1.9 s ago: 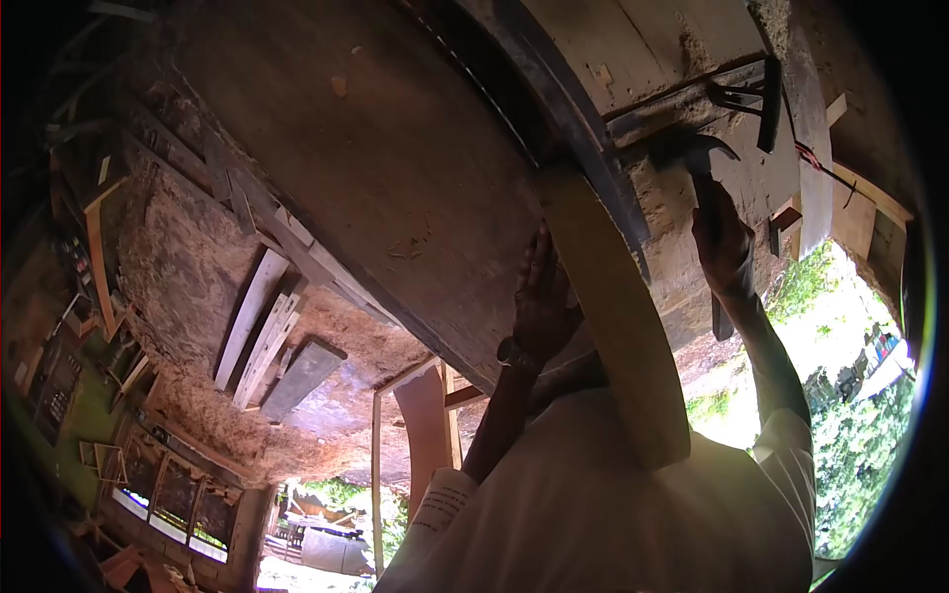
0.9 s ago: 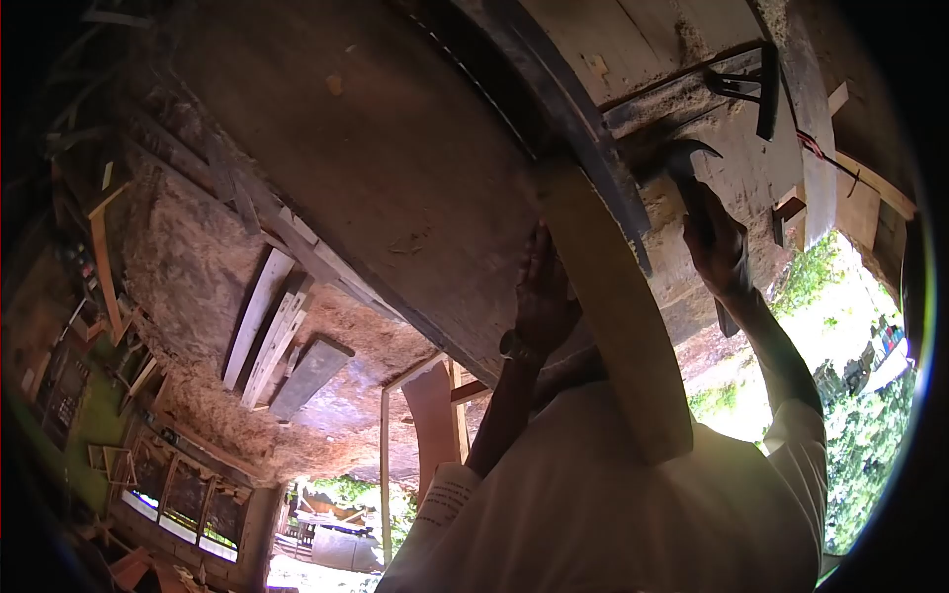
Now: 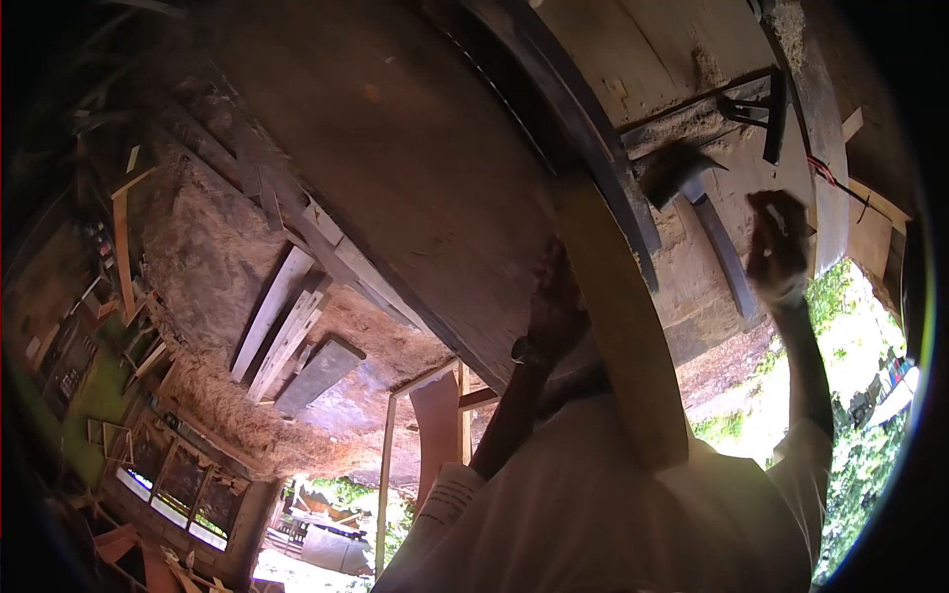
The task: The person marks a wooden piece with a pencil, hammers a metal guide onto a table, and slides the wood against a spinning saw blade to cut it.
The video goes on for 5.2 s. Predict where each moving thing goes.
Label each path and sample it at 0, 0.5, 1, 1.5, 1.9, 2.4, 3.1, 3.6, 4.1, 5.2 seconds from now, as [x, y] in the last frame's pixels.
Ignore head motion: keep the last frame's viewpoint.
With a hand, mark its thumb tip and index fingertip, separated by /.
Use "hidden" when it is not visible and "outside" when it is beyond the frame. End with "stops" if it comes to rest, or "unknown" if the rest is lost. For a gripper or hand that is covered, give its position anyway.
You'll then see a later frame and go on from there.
claw hammer: [709, 222] [709, 222] [709, 222] [709, 222] [709, 222] [709, 222] [709, 222] [715, 164] outside [597, 8]
semicircular wooden piece: [626, 316] [622, 305] [633, 382] [562, 374] [490, 318] [463, 311] stops
dark metal clamp handle: [776, 116] [769, 118] [782, 114] [759, 96] [783, 104] [781, 125] [776, 117] stops
left hand: [590, 298]/[574, 258] [594, 297]/[575, 250] [629, 361]/[644, 317] [421, 415]/[439, 375] [382, 233]/[377, 253] [568, 241]/[553, 236] [614, 273]/[647, 234] stops
right hand: [762, 215]/[754, 193] [770, 116]/[756, 80] [780, 148]/[774, 100] [750, 110]/[752, 75] [764, 66]/[753, 87] [776, 104]/[793, 81] [786, 172]/[816, 161] [716, 194]/[731, 176] outside outside

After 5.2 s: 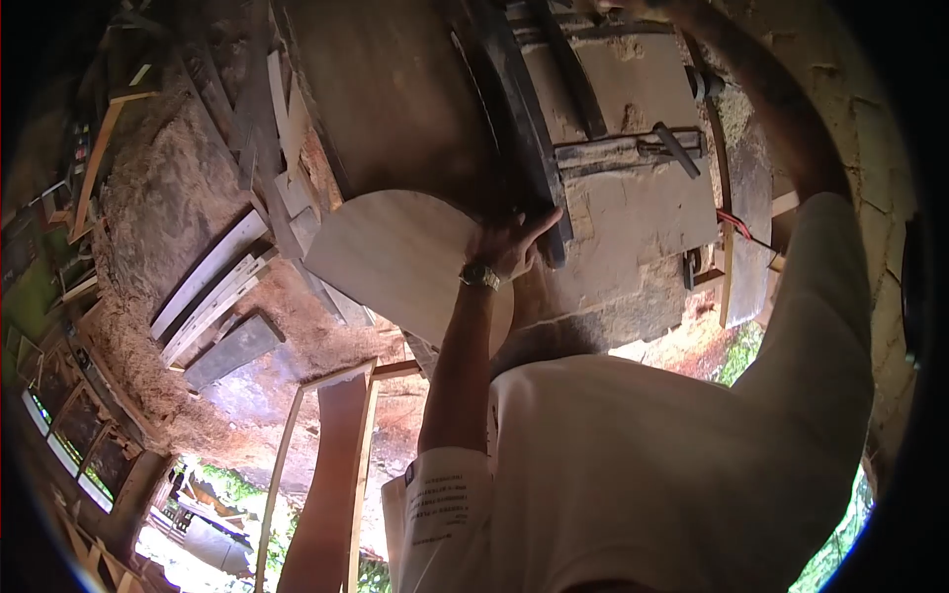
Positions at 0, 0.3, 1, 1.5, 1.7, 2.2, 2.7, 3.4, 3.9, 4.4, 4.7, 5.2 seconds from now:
claw hammer: [568, 64] [568, 64] [568, 64] [568, 64] [568, 64] [568, 64] [568, 64] [568, 64] [568, 64] [568, 64] [557, 55] [664, 379]
dark metal clamp handle: hidden hidden [620, 1] [626, 1] [613, 2] outside outside outside outside outside [621, 1] [621, 1]
right hand: [619, 10]/[634, 1] [626, 13]/[643, 13] outside [646, 13]/outside outside outside outside [599, 0]/outside outside outside [550, 78]/[568, 49] [653, 384]/[654, 360]

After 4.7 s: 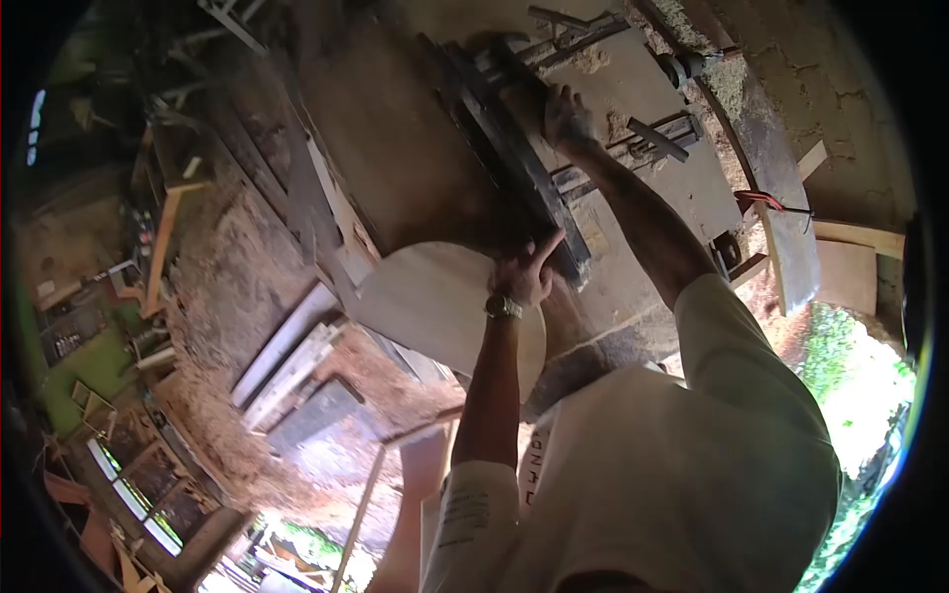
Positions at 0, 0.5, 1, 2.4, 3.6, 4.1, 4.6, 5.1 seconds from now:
claw hammer: [531, 89] [700, 376] [714, 337] [707, 305] stops
left hand: [539, 267]/[561, 231] [543, 263]/[563, 229] [526, 286]/[515, 263] [649, 397]/[644, 384] [702, 287]/[707, 284] [698, 288]/[703, 288] [702, 349]/[695, 343] [596, 444]/[595, 431]
right hand: [532, 113]/[539, 80] [686, 383]/[686, 358] [711, 333]/[714, 322] [721, 328]/[719, 326] [742, 271]/[733, 273] [740, 272]/[730, 272] [738, 288]/[728, 281] [728, 362]/[722, 370]

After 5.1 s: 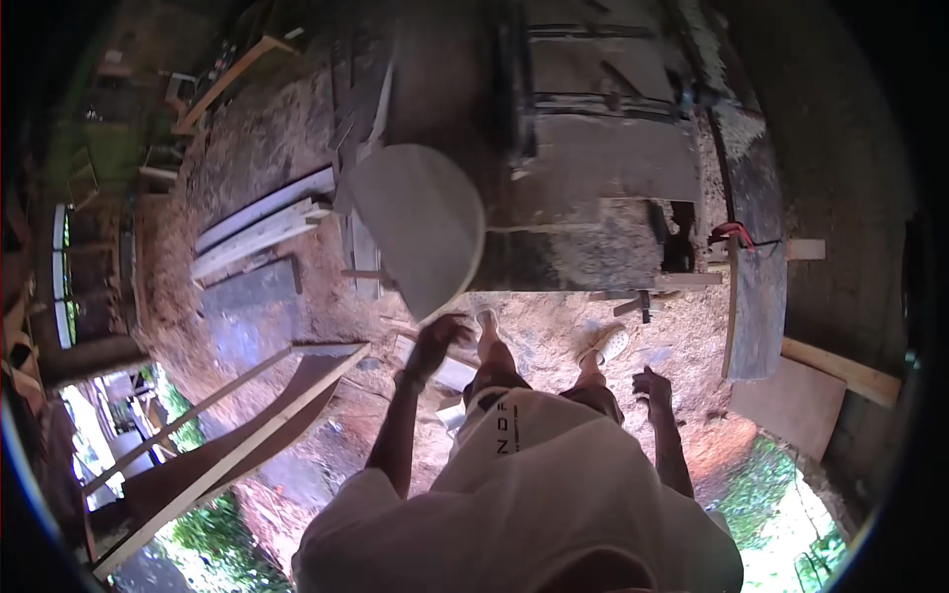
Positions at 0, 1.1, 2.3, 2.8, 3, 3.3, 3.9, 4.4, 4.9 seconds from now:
semicircular wooden piece: [418, 225] [442, 205] [480, 154] [475, 142] [474, 132] [460, 167] [477, 236] [480, 223] [477, 212]
left hand: [461, 327]/[467, 318] [443, 219]/[455, 210] [456, 144]/[478, 145] [463, 140]/[479, 134] [465, 140]/[481, 133] [459, 216]/[475, 178] [444, 279]/[441, 204] [445, 265]/[439, 198] [446, 249]/[447, 198]
right hand: [645, 368]/[635, 378] [431, 250]/[466, 244] [459, 194]/[468, 143] [456, 183]/[470, 133] [458, 181]/[470, 134] [451, 239]/[486, 213] [487, 348]/[518, 330] [480, 341]/[513, 320] [475, 319]/[510, 296]

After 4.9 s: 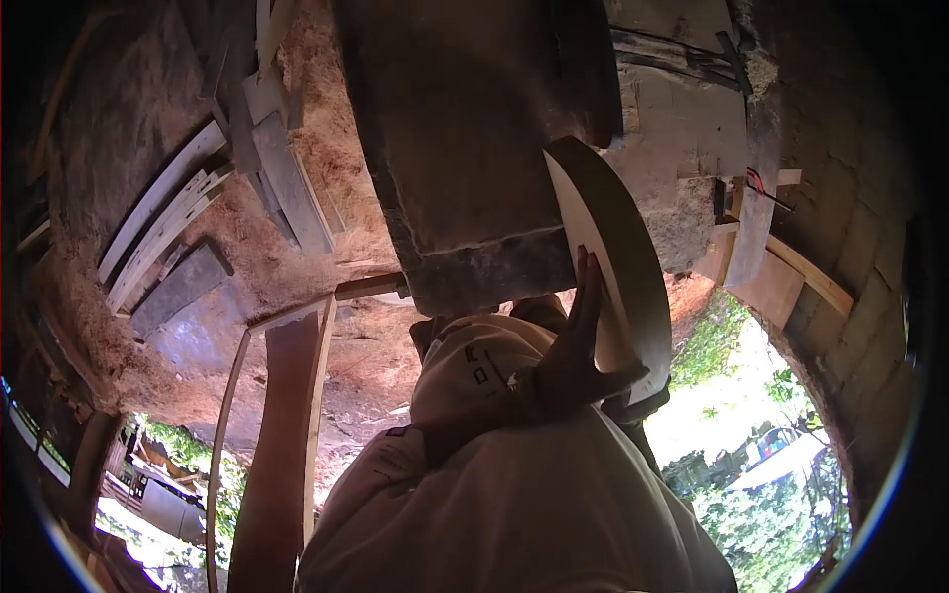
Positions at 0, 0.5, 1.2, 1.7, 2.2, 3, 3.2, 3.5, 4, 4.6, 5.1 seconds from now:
semicircular wooden piece: [615, 264] [647, 211] [674, 191] [676, 160] [624, 292] [617, 291] [618, 289] [625, 299] [651, 221] [686, 171] [682, 159]
left hand: [640, 370]/[585, 258] [645, 231]/[608, 168] [647, 112]/[622, 104] [662, 129]/[634, 110] [632, 407]/[616, 304] unknown
right hand: [608, 368]/[652, 352] [627, 315]/[697, 299] [653, 280]/[719, 241] [656, 285]/[721, 249] [600, 387]/[633, 385] [596, 397]/[626, 385] [597, 396]/[627, 383] [612, 390]/[652, 378] [628, 323]/[699, 295] [659, 258]/[722, 231] [645, 236]/[720, 203]

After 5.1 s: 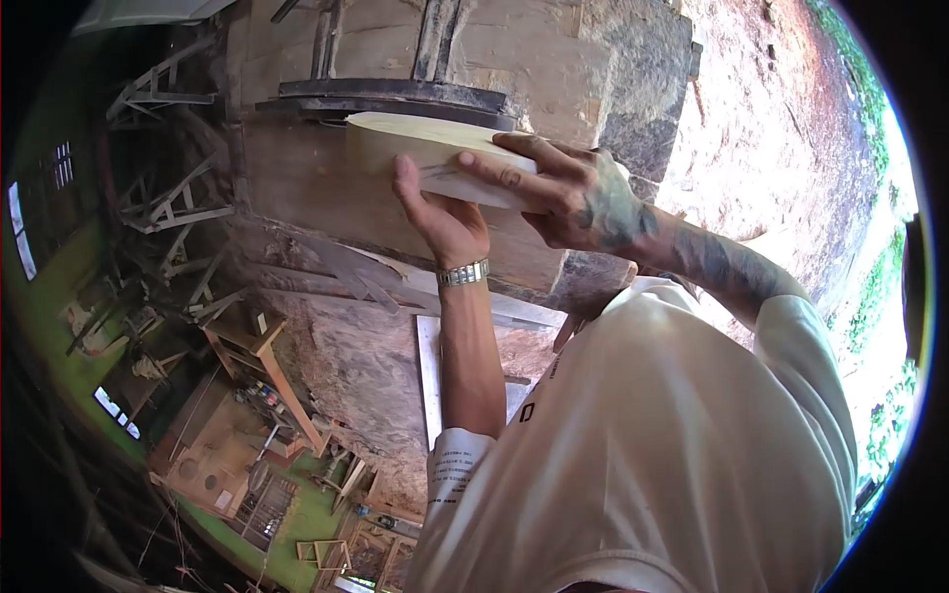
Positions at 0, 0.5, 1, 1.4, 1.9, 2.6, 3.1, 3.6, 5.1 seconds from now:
semicircular wooden piece: [452, 156] [439, 150] [422, 148] [419, 142] [400, 142] [366, 137] [358, 138] [346, 138] hidden
left hand: [387, 165]/[417, 134] [363, 162]/[390, 133] [337, 157]/[367, 130] [318, 155]/[348, 128] [298, 155]/[326, 130] [270, 153]/[296, 127] [314, 182]/[346, 137] [316, 169]/[335, 135] unknown
right hand: [528, 197]/[464, 161] [501, 189]/[436, 159] [472, 178]/[403, 152] [450, 176]/[379, 150] [424, 179]/[353, 149] [389, 175]/[316, 144] [362, 167]/[307, 144] [346, 161]/[290, 143] unknown

